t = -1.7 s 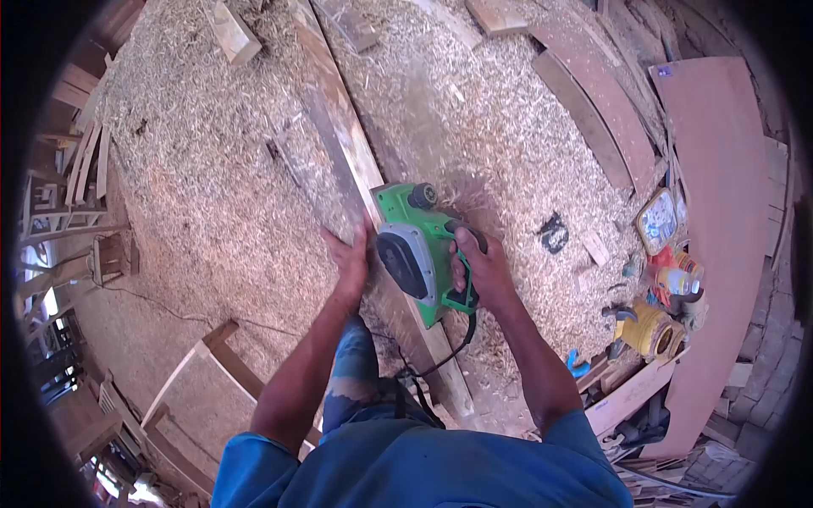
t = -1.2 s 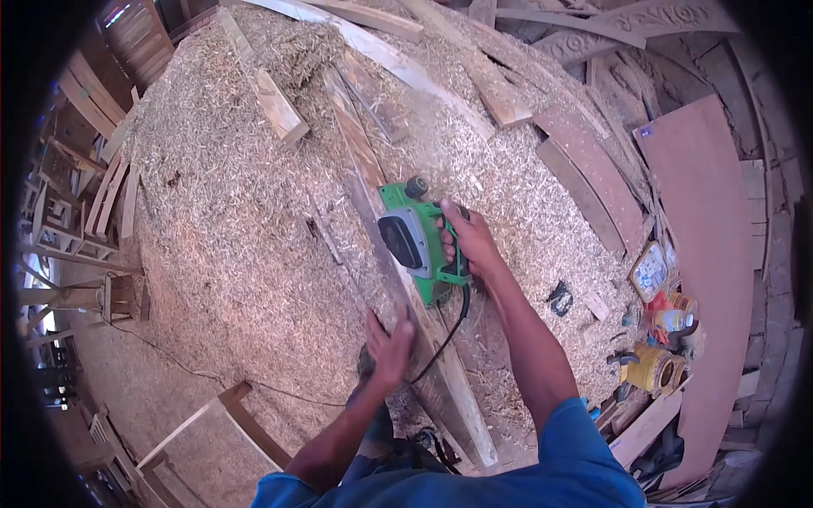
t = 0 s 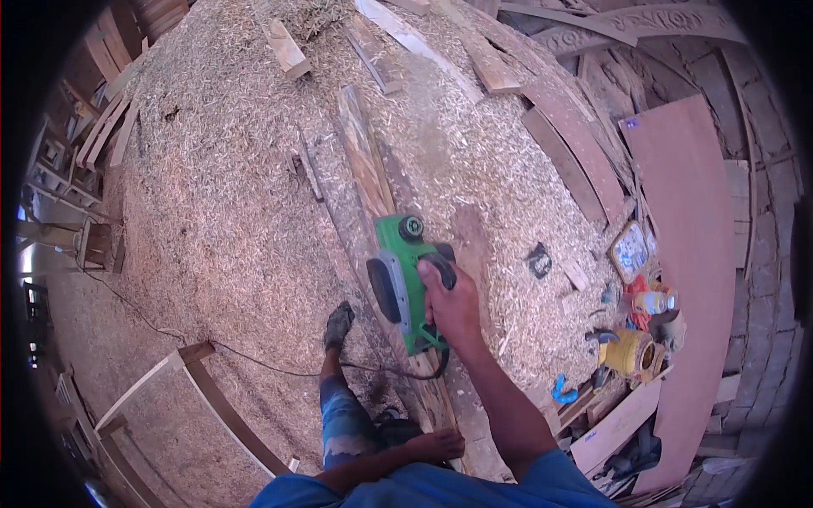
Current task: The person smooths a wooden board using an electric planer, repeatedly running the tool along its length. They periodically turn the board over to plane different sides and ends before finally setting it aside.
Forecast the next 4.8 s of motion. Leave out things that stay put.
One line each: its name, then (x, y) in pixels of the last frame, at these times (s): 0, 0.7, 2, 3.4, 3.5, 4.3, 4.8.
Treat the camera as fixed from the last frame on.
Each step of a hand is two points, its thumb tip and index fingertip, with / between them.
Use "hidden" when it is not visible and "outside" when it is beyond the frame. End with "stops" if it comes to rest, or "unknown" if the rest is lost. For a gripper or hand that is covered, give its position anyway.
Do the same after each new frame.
green electric planer: (409, 282) (357, 126) (427, 384) (351, 96) (347, 93) (473, 446) (467, 410)
long wooden board with dark streaks: (384, 210) (401, 277) (407, 279) (421, 252) (418, 245) (416, 309) (404, 272)
left hand: (448, 457)/(462, 447) (448, 451)/(461, 447) (450, 457)/(455, 451) (472, 433)/(469, 428) (472, 432)/(470, 426) (400, 256)/(372, 235) (404, 253)/(376, 230)
right hand: (420, 264)/(424, 278) (364, 79)/(369, 106) (407, 412)/(437, 406) (337, 53)/(362, 71) (337, 48)/(360, 61) (470, 470)/(483, 457) (457, 435)/(473, 428)

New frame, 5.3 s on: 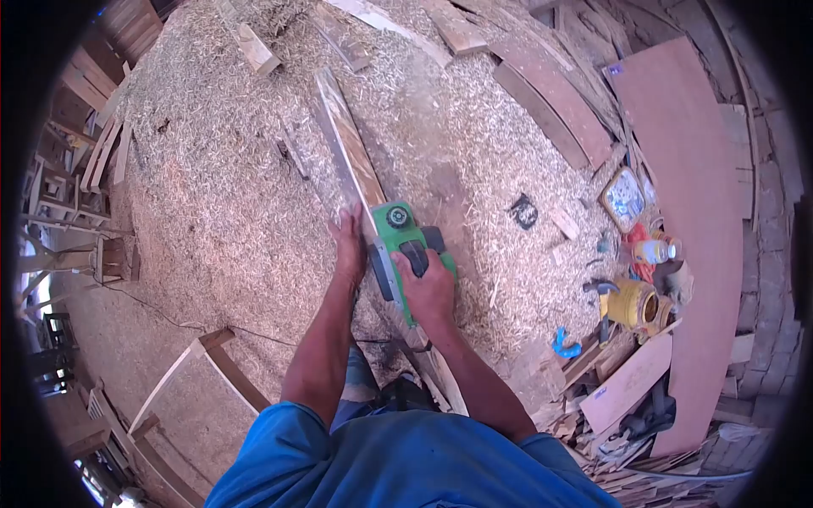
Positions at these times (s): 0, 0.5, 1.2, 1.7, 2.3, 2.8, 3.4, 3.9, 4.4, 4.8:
green electric planer: (404, 254) (357, 148) (322, 79) (329, 102) (514, 401) (519, 387) (487, 350) (485, 343) (490, 342) (493, 342)
long wooden board with dark streaks: (371, 197) (375, 224) (345, 159) (343, 167) (389, 255) (330, 379) (232, 461) outside outside outside
left hand: (342, 212)/(358, 205) (341, 214)/(342, 212) (384, 228)/(354, 206) (352, 221)/(329, 205) (402, 249)/(376, 243) (285, 349)/(277, 340) (212, 453)/(212, 448) outside/(245, 507) unknown
right hand: (395, 256)/(417, 259) (339, 119)/(363, 134) (304, 40)/(326, 52) (315, 64)/(340, 66) (533, 394)/(532, 393) (538, 391)/(540, 388) (514, 338)/(502, 346) (474, 337)/(484, 332) unknown

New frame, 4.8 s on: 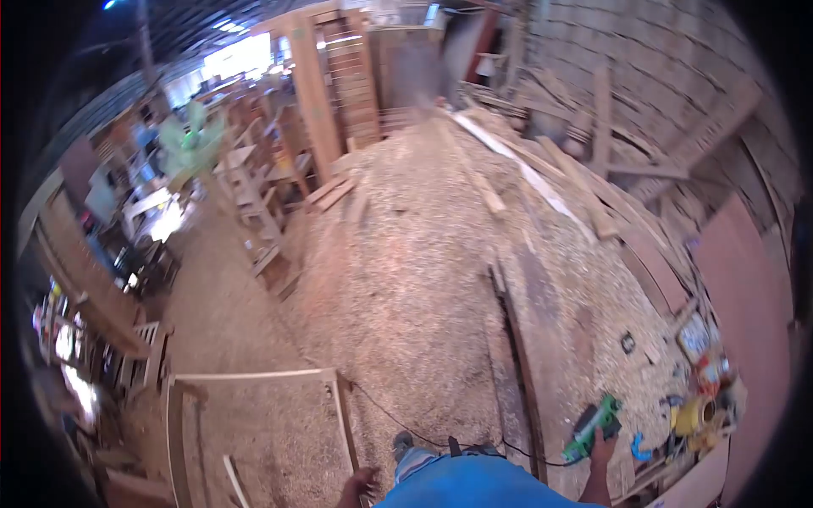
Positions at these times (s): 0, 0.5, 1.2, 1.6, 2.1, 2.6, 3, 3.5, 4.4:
long pale wooden board: (478, 178) (478, 178) (478, 178) (485, 177) (543, 216) (584, 333) (552, 346) (546, 337) (545, 302)
left hand: (381, 470)/(376, 467) (471, 432)/(457, 430) (476, 297)/(463, 304) (507, 199)/(498, 208) (561, 251)/(574, 259) (597, 424)/(585, 440) (513, 305)/(515, 324) (545, 340)/(539, 350) (531, 280)/(530, 291)
right hand: (599, 430)/(613, 426) (604, 424)/(615, 424) (586, 370)/(590, 369) (596, 345)/(600, 350) (590, 377)/(596, 372) (592, 444)/(603, 434) (584, 462)/(574, 459) outside (578, 457)/(567, 455)

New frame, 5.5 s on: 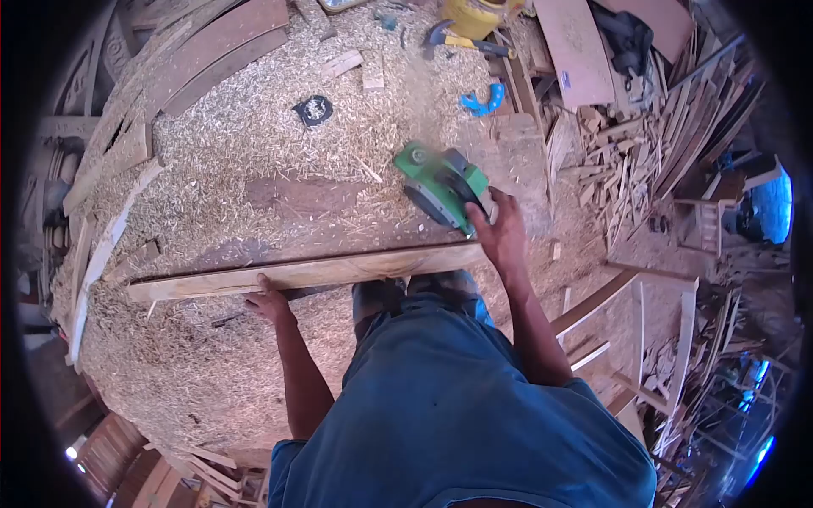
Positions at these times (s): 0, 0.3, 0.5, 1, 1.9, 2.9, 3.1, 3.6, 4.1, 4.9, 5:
green electric planer: (441, 187) (441, 188) (440, 187) (549, 212) (473, 229) (383, 240) (366, 240) (325, 255) (488, 235) (392, 253) (375, 256)
long pale wooden board: (311, 272) (294, 273) (294, 273) (323, 255) (331, 261) (248, 285) (255, 282) (267, 267) (329, 258) (288, 263) (288, 262)
left hand: (261, 273)/(242, 294) (296, 258)/(261, 281) (309, 252)/(271, 276) (292, 246)/(258, 270) (273, 247)/(245, 271) (274, 242)/(242, 268) (231, 248)/(218, 278) (245, 246)/(227, 254) (248, 265)/(248, 255) (246, 247)/(215, 280) (239, 248)/(215, 280)
right hand: (473, 205)/(489, 194) (440, 176)/(447, 179) (446, 183)/(448, 182) (557, 222)/(560, 215) (499, 257)/(501, 238) (387, 272)/(392, 255) (365, 278)/(370, 254) (322, 290)/(325, 263) (510, 264)/(511, 239) (399, 282)/(411, 257) (377, 287)/(390, 261)

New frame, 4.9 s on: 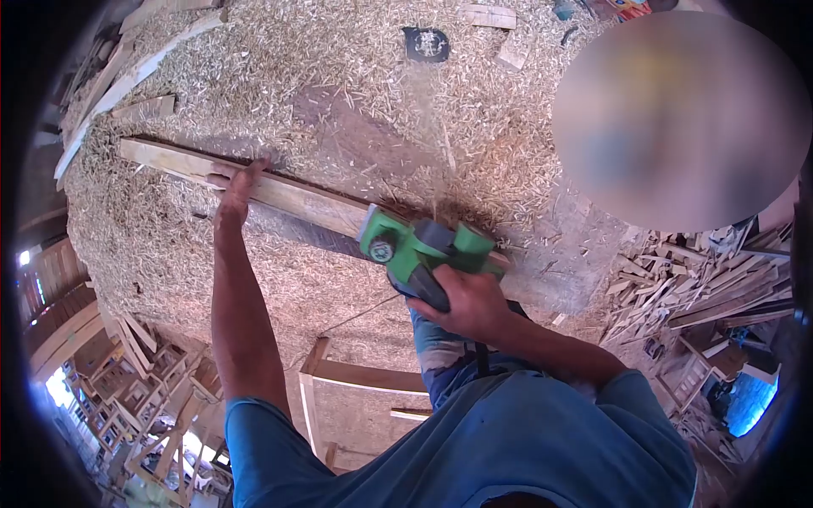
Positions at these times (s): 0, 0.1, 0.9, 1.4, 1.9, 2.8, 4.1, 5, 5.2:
green electric planer: (419, 254) (399, 246) (515, 289) (466, 269) (334, 235) (157, 192) (283, 225) (158, 177) (205, 199)
long pale wooden board: (299, 199) (299, 198) (322, 214) (293, 196) (250, 199) (218, 212) (222, 201) (212, 211) (259, 236)
left hand: (262, 155)/(215, 171) (255, 152)/(216, 170) (244, 179)/(242, 145) (245, 181)/(244, 152) (247, 142)/(217, 168) (298, 286)/(311, 282) (241, 190)/(246, 218) (224, 210)/(245, 215) (217, 209)/(241, 217)
right hand: (411, 308)/(440, 285) (383, 300)/(414, 277) (518, 330)/(534, 305) (480, 314)/(497, 296) (341, 270)/(364, 250) (135, 197)/(153, 172) (276, 247)/(304, 225) (129, 181)/(150, 157) (182, 202)/(200, 180)

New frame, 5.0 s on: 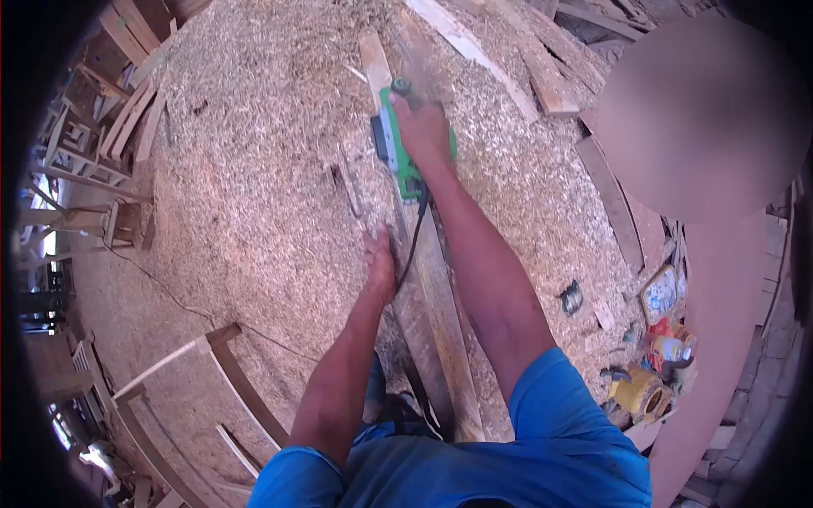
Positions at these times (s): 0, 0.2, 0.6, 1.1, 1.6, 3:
green electric planer: (404, 140) (428, 232) (472, 425) (438, 296) (381, 120) (414, 190)
long pale wooden board: (422, 248) (443, 319) (437, 296) (421, 229) (412, 239) (401, 125)
left hand: (383, 225)/(365, 231) (389, 223)/(365, 230) (417, 237)/(362, 233) (374, 227)/(399, 225) (375, 226)/(371, 232) (373, 235)/(382, 230)
right hand: (395, 101)/(416, 116) (422, 212)/(436, 212) (467, 448)/(481, 439) (428, 295)/(448, 297) (374, 83)/(397, 97) (400, 177)/(424, 189)

